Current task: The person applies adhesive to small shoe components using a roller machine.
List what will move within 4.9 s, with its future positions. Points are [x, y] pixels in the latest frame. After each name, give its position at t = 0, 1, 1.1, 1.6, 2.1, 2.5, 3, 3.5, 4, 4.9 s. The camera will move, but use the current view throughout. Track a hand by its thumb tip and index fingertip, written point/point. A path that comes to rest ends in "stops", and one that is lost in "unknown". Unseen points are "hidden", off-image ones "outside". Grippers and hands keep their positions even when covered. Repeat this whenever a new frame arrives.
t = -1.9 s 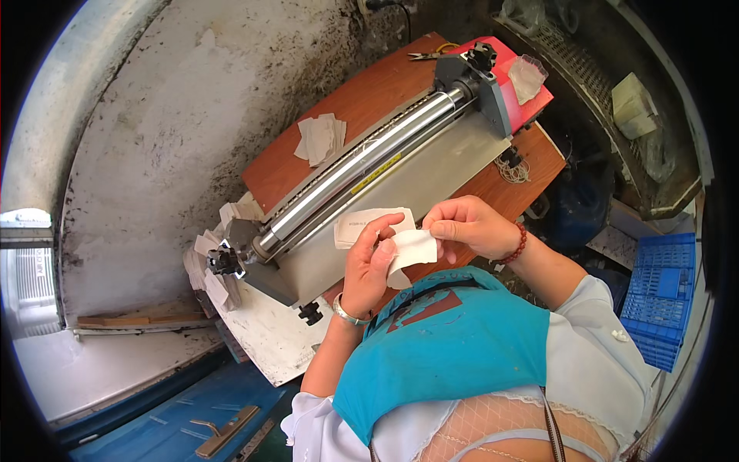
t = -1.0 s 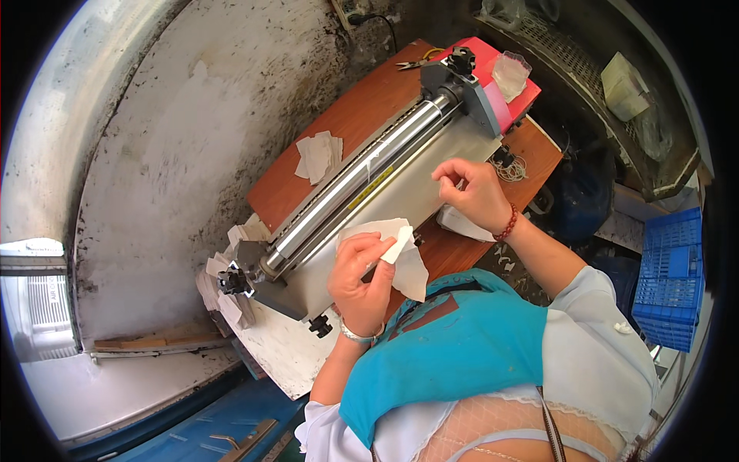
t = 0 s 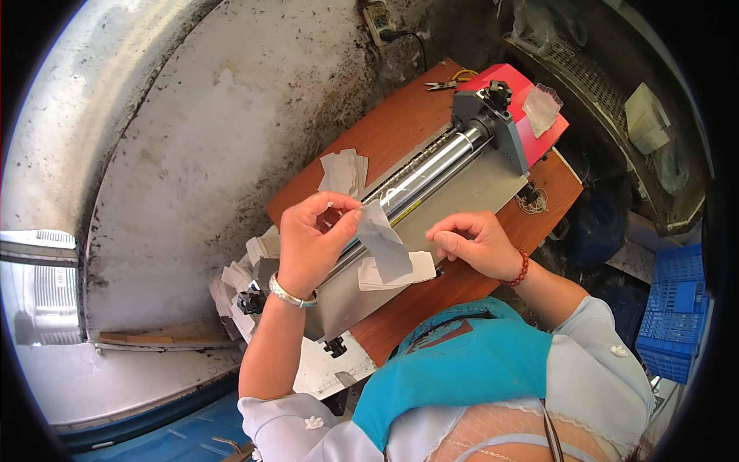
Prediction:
white fabric shoe piece: [382, 240] [341, 169] [334, 172] [331, 169] [331, 169] [331, 169] hidden hidden hidden hidden
white fabric shoe piece: [398, 275] [398, 275] [398, 275] [385, 275] [386, 276] [408, 240] [354, 181] [334, 172] [327, 160] [327, 160]
white fabric shoe piece: hidden hidden hidden hidden hidden [388, 275] [388, 275] [385, 278] [414, 239] [374, 198]
left hand: [359, 216]/[357, 210] [337, 199]/[338, 198] [339, 193]/[338, 192] [360, 189]/[360, 186] [371, 191]/[369, 194] [374, 192]/[372, 201] [339, 175]/[340, 172] [341, 197]/[339, 191] [372, 189]/[370, 195] [376, 191]/[377, 189]
right hand: [440, 240]/[430, 240] [416, 271]/[407, 252] [412, 275]/[402, 257] [417, 267]/[418, 258] [413, 266]/[412, 259] [425, 222]/[426, 220] [413, 266]/[410, 257] [411, 268]/[410, 266] [433, 227]/[433, 226] [421, 257]/[421, 253]

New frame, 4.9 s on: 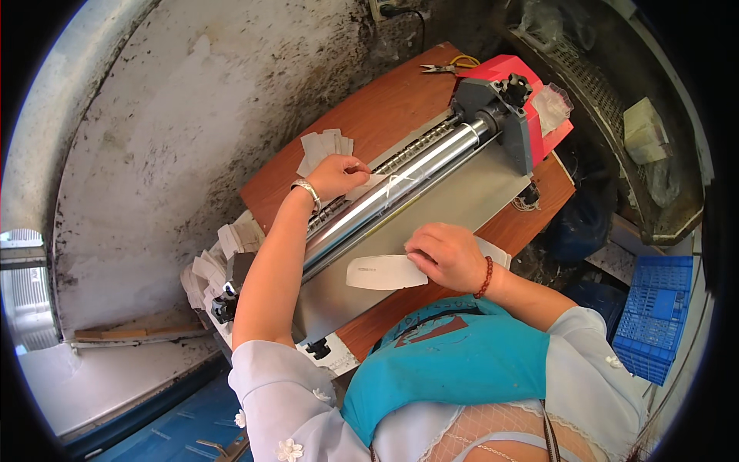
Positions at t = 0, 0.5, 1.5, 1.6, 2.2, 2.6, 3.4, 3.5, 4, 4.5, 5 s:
white fabric shoe piece: [365, 186] [362, 154] [307, 127] [308, 127] [325, 152] [320, 145] [320, 145] [320, 145] hidden hidden hidden
white fabric shoe piece: [387, 273] [386, 273] [384, 275] [386, 276] [379, 278] [412, 254] [358, 181] [356, 174] [315, 145] [324, 155] [320, 154]
left hand: [367, 178]/[368, 176] [349, 159]/[354, 150] [302, 138]/[298, 134] [309, 146]/[307, 140] [323, 168]/[323, 160] [364, 172]/[368, 171] [346, 180]/[348, 172] [336, 176]/[336, 170] [299, 145]/[295, 139] [325, 177]/[322, 174] [407, 171]/[393, 154]
right hand: [416, 256]/[417, 252] [417, 255]/[416, 250] [415, 254]/[412, 250] [417, 255]/[413, 250] [399, 274]/[403, 267] [425, 244]/[424, 238] [431, 223]/[431, 219] [434, 233]/[433, 227] [435, 239]/[433, 235] [436, 243]/[434, 239] [504, 232]/[503, 222]

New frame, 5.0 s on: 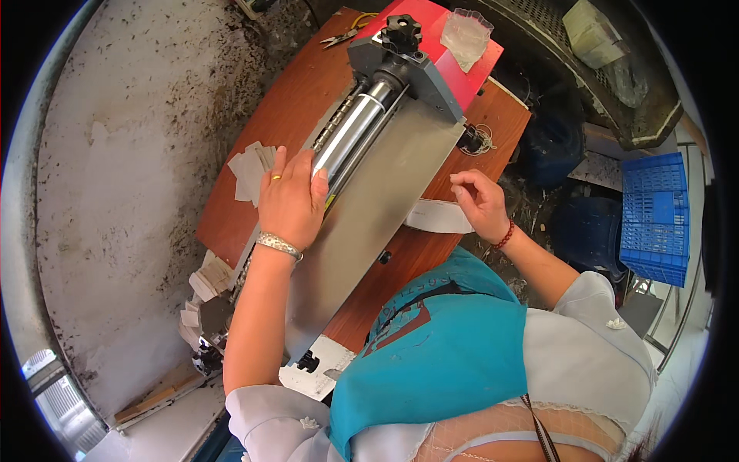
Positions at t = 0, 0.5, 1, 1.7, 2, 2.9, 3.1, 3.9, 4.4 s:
stack of white fabric pieces: [439, 216] [432, 220] [431, 264] [319, 312] [319, 311] [328, 306] stops
white fabric shoe piece: hidden hidden hidden hidden hidden [347, 247] [341, 238] [253, 174] [252, 170]
left hand: [322, 170]/[308, 155] [345, 124]/[335, 133] [318, 153]/[311, 166] [287, 197]/[289, 210] [288, 194]/[290, 205] [287, 181]/[297, 194] [293, 183]/[297, 196] [239, 174]/[235, 168] [268, 178]/[265, 168]
right hand: [459, 193]/[454, 183] [446, 224]/[448, 205] [448, 259]/[446, 240] [338, 295]/[326, 283] [340, 293]/[336, 284] [363, 223]/[365, 217] [355, 210]/[357, 204] [360, 290]/[347, 280] [356, 286]/[344, 279]

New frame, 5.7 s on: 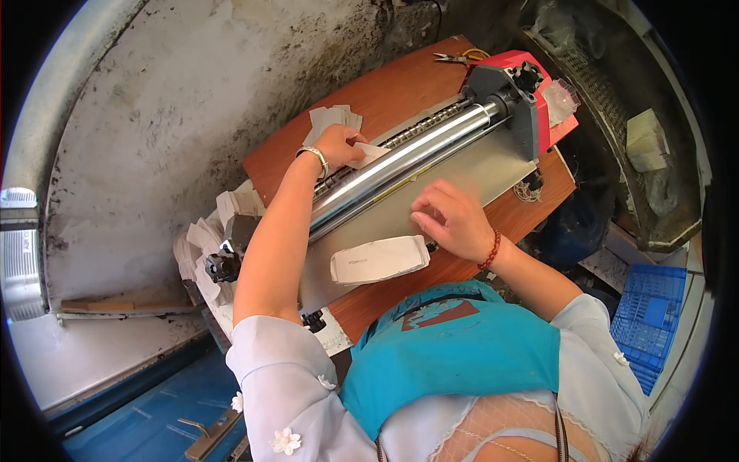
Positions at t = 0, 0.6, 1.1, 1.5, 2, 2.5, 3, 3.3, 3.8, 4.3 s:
white fabric shoe piece: [366, 155] [329, 126] [332, 119] [332, 119] hidden hidden hidden hidden hidden hidden
white fabric shoe piece: hidden [372, 245] [417, 190] [355, 125] [333, 127] [328, 115] hidden hidden hidden hidden
white fabric shoe piece: hidden hidden hidden hidden [412, 215] [370, 148] [332, 127] [333, 114] [333, 114] hidden
white fabric shoe piece: hidden hidden hidden hidden hidden hidden [373, 257] [400, 223] [368, 158] [328, 119]
left hand: [365, 157]/[367, 151] [331, 150]/[329, 144] [371, 158]/[367, 160] [336, 124]/[336, 119] [338, 138]/[334, 126] [354, 151]/[354, 147] [328, 142]/[325, 127] [348, 137]/[345, 127] [366, 155]/[366, 151] [317, 102]/[316, 104]
right hand: [423, 214]/[423, 204] [400, 253]/[399, 244] [432, 192]/[433, 187] [403, 253]/[401, 241] [443, 212]/[440, 210] [405, 256]/[404, 244] [408, 247]/[406, 242] [430, 224]/[424, 215] [445, 190]/[441, 184] [444, 205]/[439, 199]

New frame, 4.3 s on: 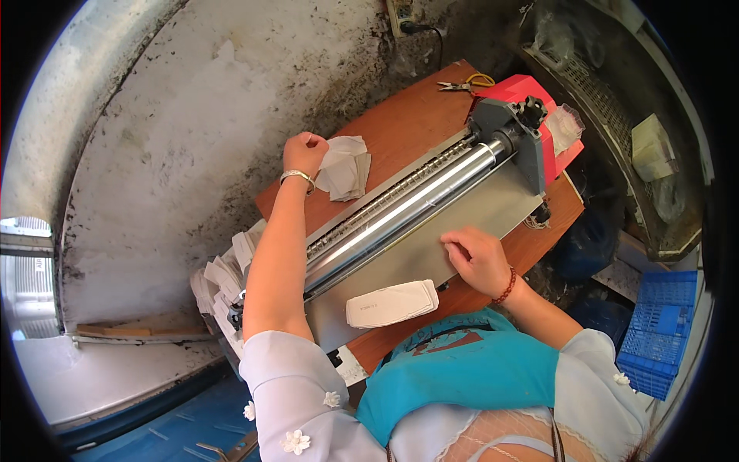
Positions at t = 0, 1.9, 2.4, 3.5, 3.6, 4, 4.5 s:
white fabric shoe piece: [337, 159] [415, 195] [417, 211] [455, 249] [452, 245] [428, 223] [391, 176]
left hand: [325, 143]/[324, 145] [408, 200]/[403, 174] [410, 221]/[412, 192] [409, 194]/[402, 188] [414, 192]/[402, 194] [410, 174]/[402, 184] [367, 151]/[370, 138]
right hand: [452, 246]/[448, 241] [457, 192]/[449, 186] [464, 211]/[456, 210] [463, 251]/[458, 257] [460, 246]/[455, 255] [444, 229]/[438, 233] [455, 255]/[450, 253]

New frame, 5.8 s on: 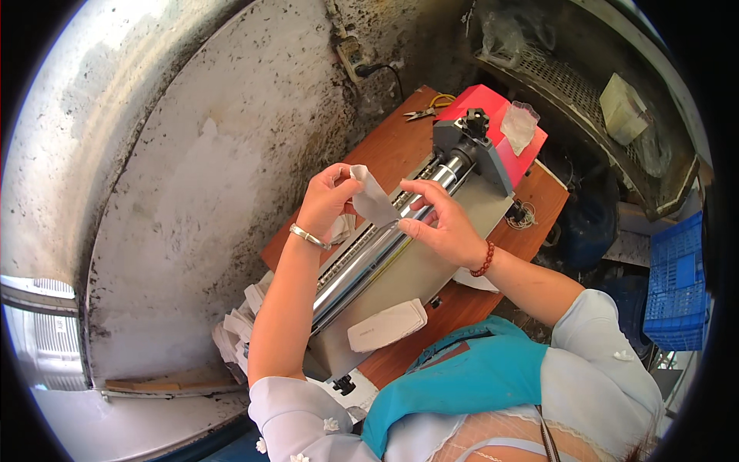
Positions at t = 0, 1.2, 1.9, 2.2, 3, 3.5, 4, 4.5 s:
white fabric shoe piece: [373, 199] [392, 214] [391, 219] [391, 222] [388, 228] [396, 234] [397, 230] [396, 238]
left hand: [358, 183]/[361, 177] [390, 226]/[378, 184] [390, 231]/[377, 184] [394, 228]/[376, 182] [396, 240]/[376, 187] [406, 250]/[385, 196] [403, 244]/[381, 194] [368, 229]/[368, 213]
right hand: [406, 215]/[404, 190] [408, 210]/[403, 212] [403, 214]/[397, 212] [401, 217]/[397, 221] [405, 221]/[404, 226] [408, 228]/[407, 231] [415, 228]/[414, 229] [412, 242]/[413, 239]

